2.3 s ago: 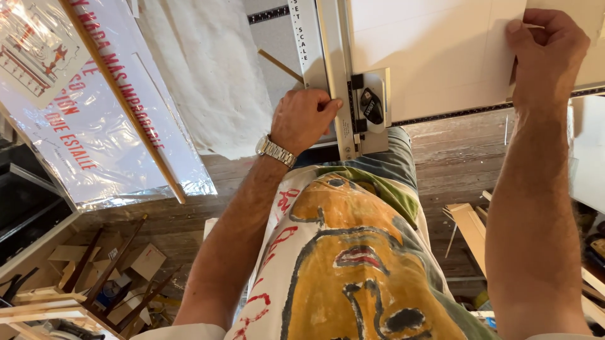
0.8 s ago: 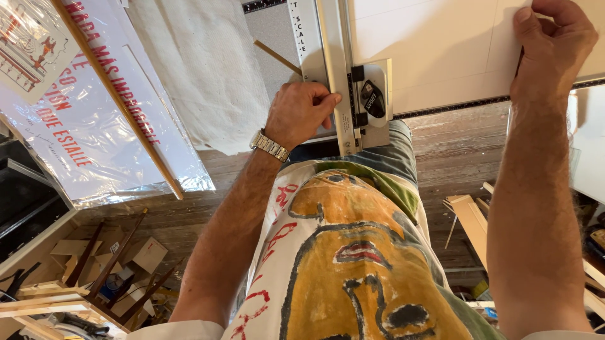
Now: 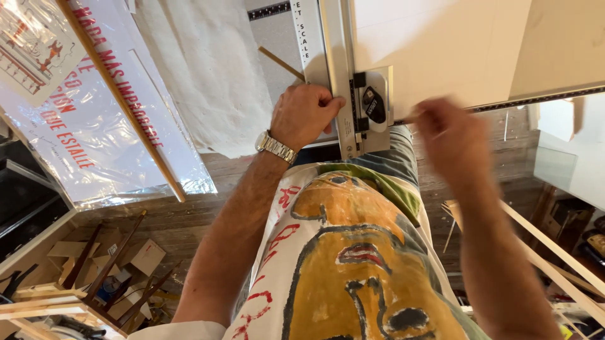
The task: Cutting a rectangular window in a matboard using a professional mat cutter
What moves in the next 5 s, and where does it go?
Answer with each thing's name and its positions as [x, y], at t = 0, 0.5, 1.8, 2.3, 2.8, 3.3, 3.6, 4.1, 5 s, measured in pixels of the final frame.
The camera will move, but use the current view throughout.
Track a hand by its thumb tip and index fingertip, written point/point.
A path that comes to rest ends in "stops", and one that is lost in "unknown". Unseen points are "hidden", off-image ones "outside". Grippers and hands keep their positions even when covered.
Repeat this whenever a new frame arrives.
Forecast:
white matboard: [440, 49] [440, 49] [445, 47] [444, 49] [442, 47] [451, 44] stops
black and silver cutter head: [372, 99] [369, 30] [370, 28] [370, 28] [370, 28] [370, 38] [376, 105] [375, 106] [372, 23]
hinged metal guide rail with scale bar: [334, 61] [334, 54] [337, 58] [337, 61] [337, 63] [340, 74] [339, 73] [343, 72] [334, 31]
right hand: [417, 118]/[416, 111] [375, 64]/[379, 63] [517, 50]/[524, 36] [518, 49]/[523, 36] [527, 42]/[535, 30] [376, 20]/[385, 32] [382, 98]/[388, 91] [434, 139]/[435, 130] [385, 53]/[382, 63]

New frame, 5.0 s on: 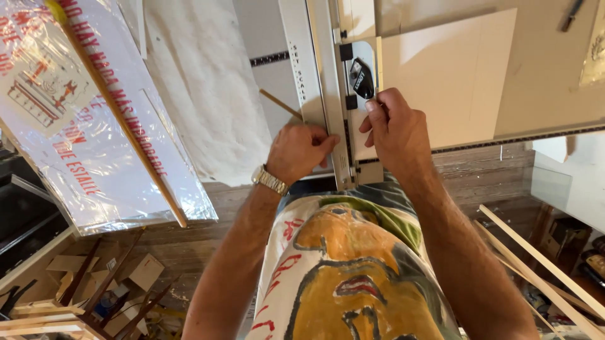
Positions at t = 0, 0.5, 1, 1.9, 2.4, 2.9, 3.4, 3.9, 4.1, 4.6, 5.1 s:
white matboard: [440, 83] [440, 83] [440, 83] [440, 83] [427, 92] [428, 108] stops
black and silver cutter head: [361, 75] [361, 70] [363, 124] [366, 141] [366, 141] [366, 141] [367, 143] [366, 140] [365, 141] [358, 78] [360, 82]
hinged metal guide rail with scale bar: [326, 80] [328, 74] [329, 105] [334, 102] stops
left hand: [337, 137]/[328, 154] [337, 137]/[327, 153] [335, 140]/[323, 162] [333, 123]/[313, 83] [332, 121]/[314, 79] [337, 123]/[326, 74] [338, 124]/[329, 71] [338, 128]/[327, 47] [338, 130]/[324, 44] [335, 129]/[324, 46] [335, 129]/[325, 66]
right hand: [372, 103]/[371, 111] [371, 81]/[386, 65] [359, 124]/[368, 96] [456, 86]/[482, 72] [499, 31]/[507, 53] [446, 88]/[455, 82] [368, 162]/[372, 119] [362, 164]/[377, 121] [365, 160]/[379, 136] [360, 98]/[371, 73] [345, 97]/[377, 60]

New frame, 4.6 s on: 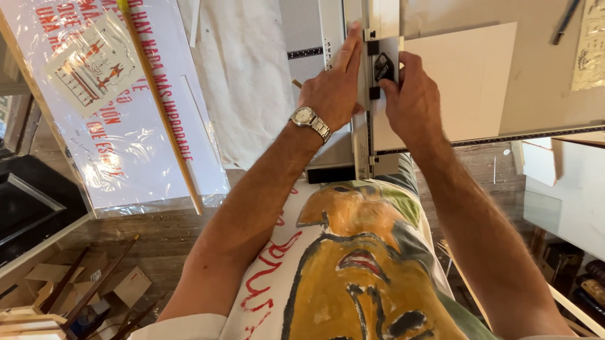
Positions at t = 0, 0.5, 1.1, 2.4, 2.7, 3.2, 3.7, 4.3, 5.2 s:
white matboard: [452, 87] [452, 87] [452, 87] [441, 102] [458, 87] [428, 49] [418, 64] [418, 75] [419, 75]
black and silver cutter head: [385, 67] [387, 69] outside outside outside outside hidden hidden hidden
hinged metal guide rail with scale bar: [361, 83] [361, 83] [361, 83] [358, 85] [322, 107] [356, 90] [361, 88] [363, 94] [366, 97]
left hand: [360, 114]/[358, 37] [360, 114]/[357, 54] [359, 112]/[341, 101] [354, 132]/[347, 130] [313, 150]/[316, 145] [349, 142]/[349, 142] [358, 138]/[353, 136] stops
right hand: [386, 84]/[398, 61] [374, 82]/[403, 51] outside [441, 44]/[443, 33] [476, 28]/[470, 23] [474, 59]/[479, 44] [455, 76]/[463, 42] [454, 85]/[464, 51] [457, 83]/[465, 51]

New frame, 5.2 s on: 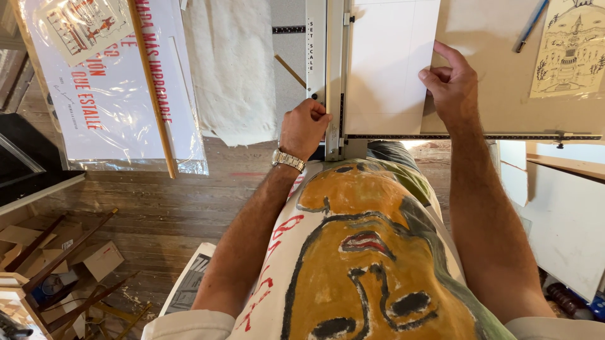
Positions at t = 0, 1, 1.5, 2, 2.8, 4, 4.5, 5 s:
white matboard: [388, 59] [395, 54] [394, 57] [399, 53] [398, 54] [398, 57] [396, 52] [395, 64]
left hand: [329, 115]/[325, 116] [308, 64]/[304, 58] unknown

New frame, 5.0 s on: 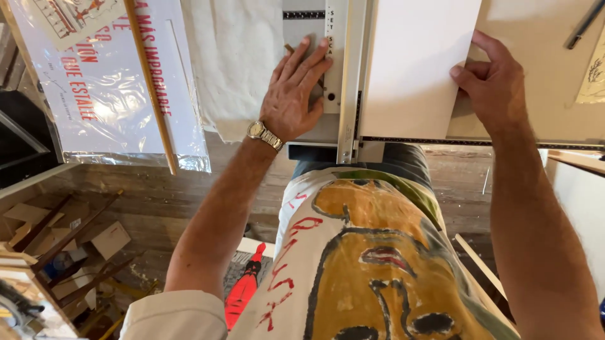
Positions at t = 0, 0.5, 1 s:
white matboard: [416, 57] [416, 64] [415, 72]

